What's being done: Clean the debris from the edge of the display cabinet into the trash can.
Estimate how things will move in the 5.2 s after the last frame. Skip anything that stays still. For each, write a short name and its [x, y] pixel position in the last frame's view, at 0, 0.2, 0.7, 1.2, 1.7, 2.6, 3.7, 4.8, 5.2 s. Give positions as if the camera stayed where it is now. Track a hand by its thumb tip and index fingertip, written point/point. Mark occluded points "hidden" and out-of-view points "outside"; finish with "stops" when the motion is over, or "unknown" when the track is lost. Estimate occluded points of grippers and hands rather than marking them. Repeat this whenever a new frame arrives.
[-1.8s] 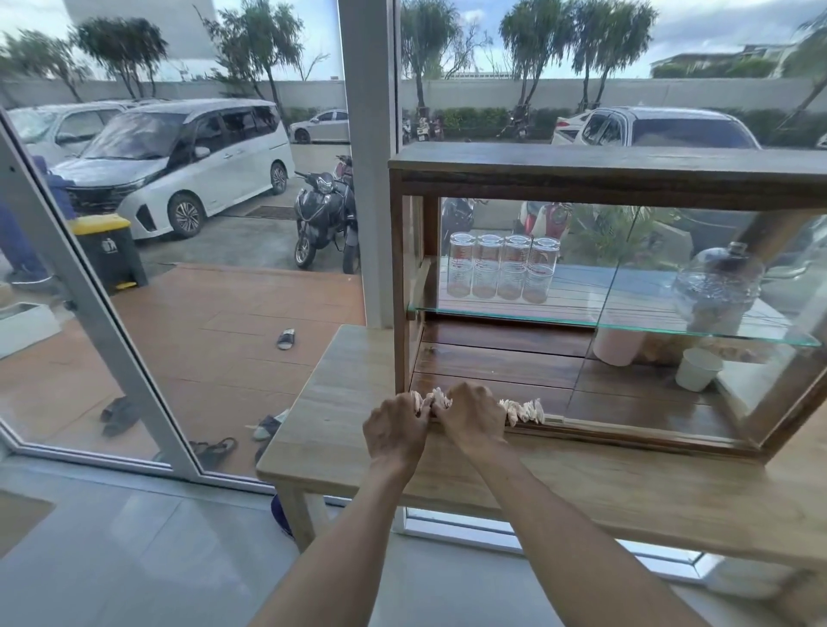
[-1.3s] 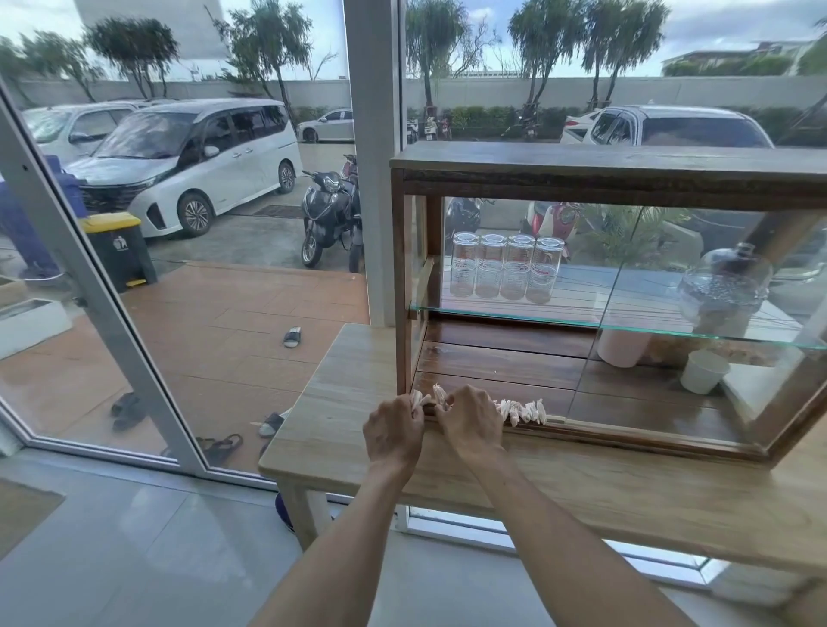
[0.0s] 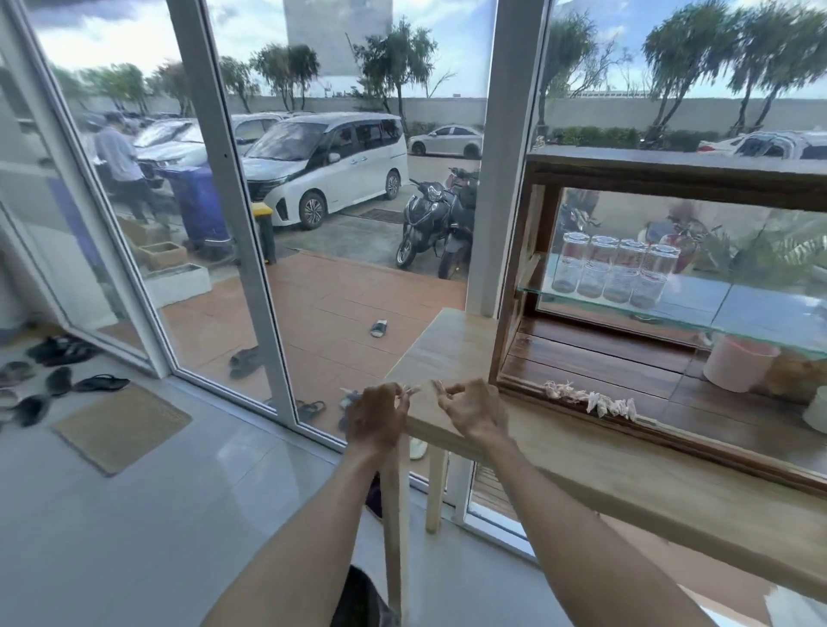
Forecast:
white paper scraps: [406, 393] [354, 411] [314, 531] [341, 603] stops
white paper scraps: [438, 388] [379, 409] [343, 503] [342, 615] stops
white paper scraps: [598, 402] [598, 402] [598, 402] [598, 402] [598, 402] [598, 402] [576, 399] stops
left hand: [408, 388]/[402, 391] [349, 416]/[341, 420] [303, 515]/[295, 525] [308, 521]/[294, 517] [313, 476]/[298, 470] [444, 373]/[433, 365] [570, 387]/[546, 386] [557, 386]/[547, 392] [573, 394]/[554, 385]
right hand: [437, 391]/[440, 394] [373, 414]/[380, 424] [331, 499]/[335, 504] [330, 507]/[339, 496] [336, 465]/[343, 456] [473, 370]/[479, 368] [570, 385]/[584, 400] [584, 390]/[587, 402] [585, 392]/[588, 398]

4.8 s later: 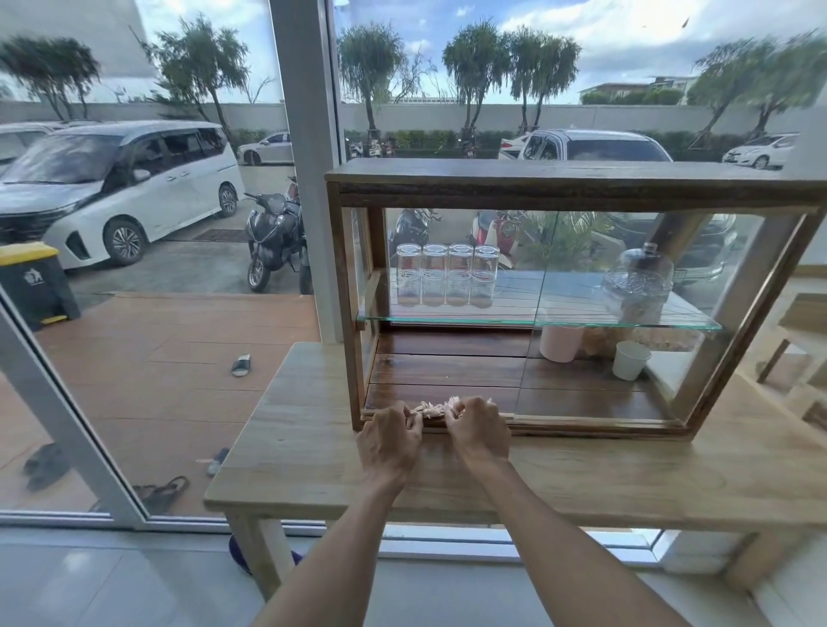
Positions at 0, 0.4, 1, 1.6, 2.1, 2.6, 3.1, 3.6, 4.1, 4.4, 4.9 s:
white paper scraps: [421, 411] [424, 412] [421, 410] [342, 425] [193, 530] outside outside outside outside hidden hidden
white paper scraps: [448, 407] [449, 407] [447, 406] [376, 413] [242, 500] outside outside outside outside hidden hidden
left hand: [421, 411]/[412, 420] [437, 415]/[418, 410] [420, 415]/[417, 409] [333, 436]/[331, 431] [152, 567]/[151, 571] outside outside outside [172, 588]/[148, 571] [273, 500]/[255, 491] [440, 439]/[426, 433]
right hand: [447, 406]/[452, 417] [448, 408]/[452, 412] [452, 407]/[453, 408] [372, 426]/[372, 419] [214, 527]/[216, 521] outside outside outside [195, 569]/[201, 544] [304, 494]/[307, 474] [491, 428]/[495, 419]

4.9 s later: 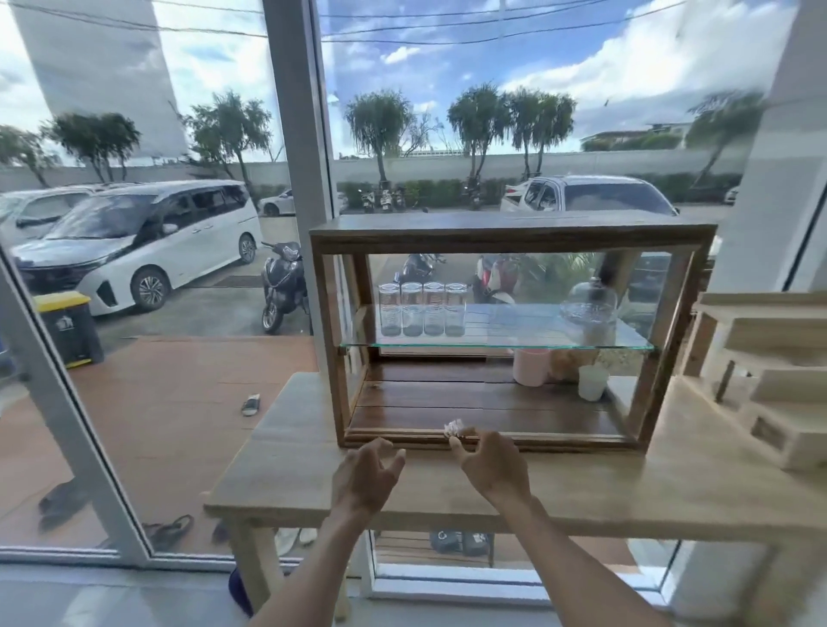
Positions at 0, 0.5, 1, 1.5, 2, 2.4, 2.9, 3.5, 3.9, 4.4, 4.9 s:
small white paper scraps: [450, 428] [450, 428] [452, 422] [453, 421] [457, 422] [459, 421] [430, 425] [258, 496] outside outside outside
small white paper scraps: [459, 427] [459, 427] [458, 423] [459, 423] [463, 425] [466, 424] [444, 425] [304, 469] [149, 607] outside outside
left hand: [406, 445]/[396, 442] [437, 434]/[429, 431] [453, 425]/[448, 423] [457, 424]/[452, 425] [465, 429]/[457, 424] [459, 427]/[456, 423] [429, 433]/[426, 425] [263, 499]/[262, 491] outside outside outside
right hand: [450, 437]/[457, 431] [459, 428]/[469, 427] [454, 430]/[460, 425] [458, 425]/[458, 423] [466, 432]/[459, 425] [464, 433]/[461, 429] [451, 436]/[455, 440] [308, 473]/[315, 473] [163, 605]/[173, 608] outside outside

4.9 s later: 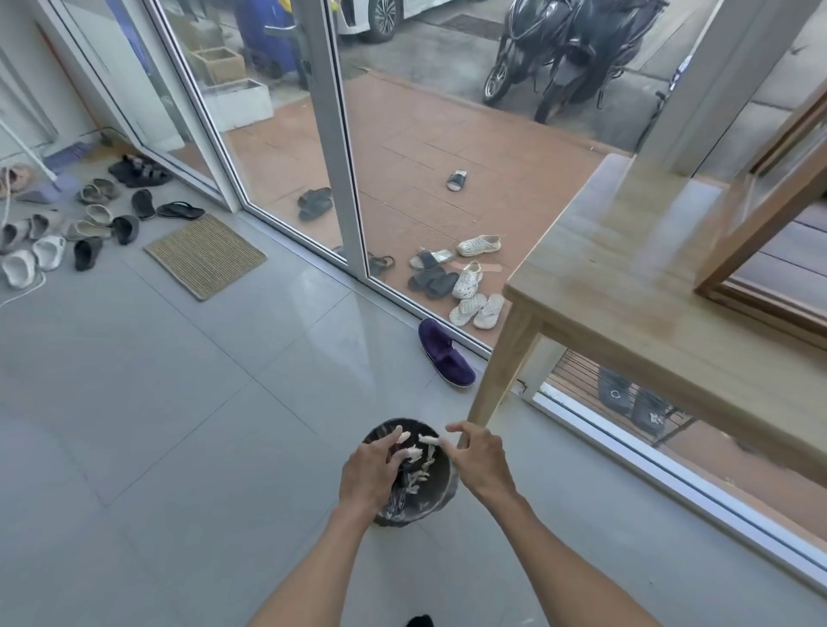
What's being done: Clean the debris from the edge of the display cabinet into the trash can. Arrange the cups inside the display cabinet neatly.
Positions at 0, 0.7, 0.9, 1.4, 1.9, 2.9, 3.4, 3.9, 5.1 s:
small white paper scraps: [404, 438] [426, 487] [426, 487] hidden hidden hidden hidden hidden hidden
small white paper scraps: [429, 441] [441, 484] [441, 484] hidden hidden hidden hidden hidden hidden
left hand: [409, 443]/[403, 421] [420, 399]/[406, 369] [449, 347]/[437, 320] [663, 272]/[640, 247] outside outside outside outside outside
right hand: [436, 436]/[443, 431] [474, 401]/[474, 391] [505, 355]/[505, 347] [745, 306]/[743, 291] outside unknown

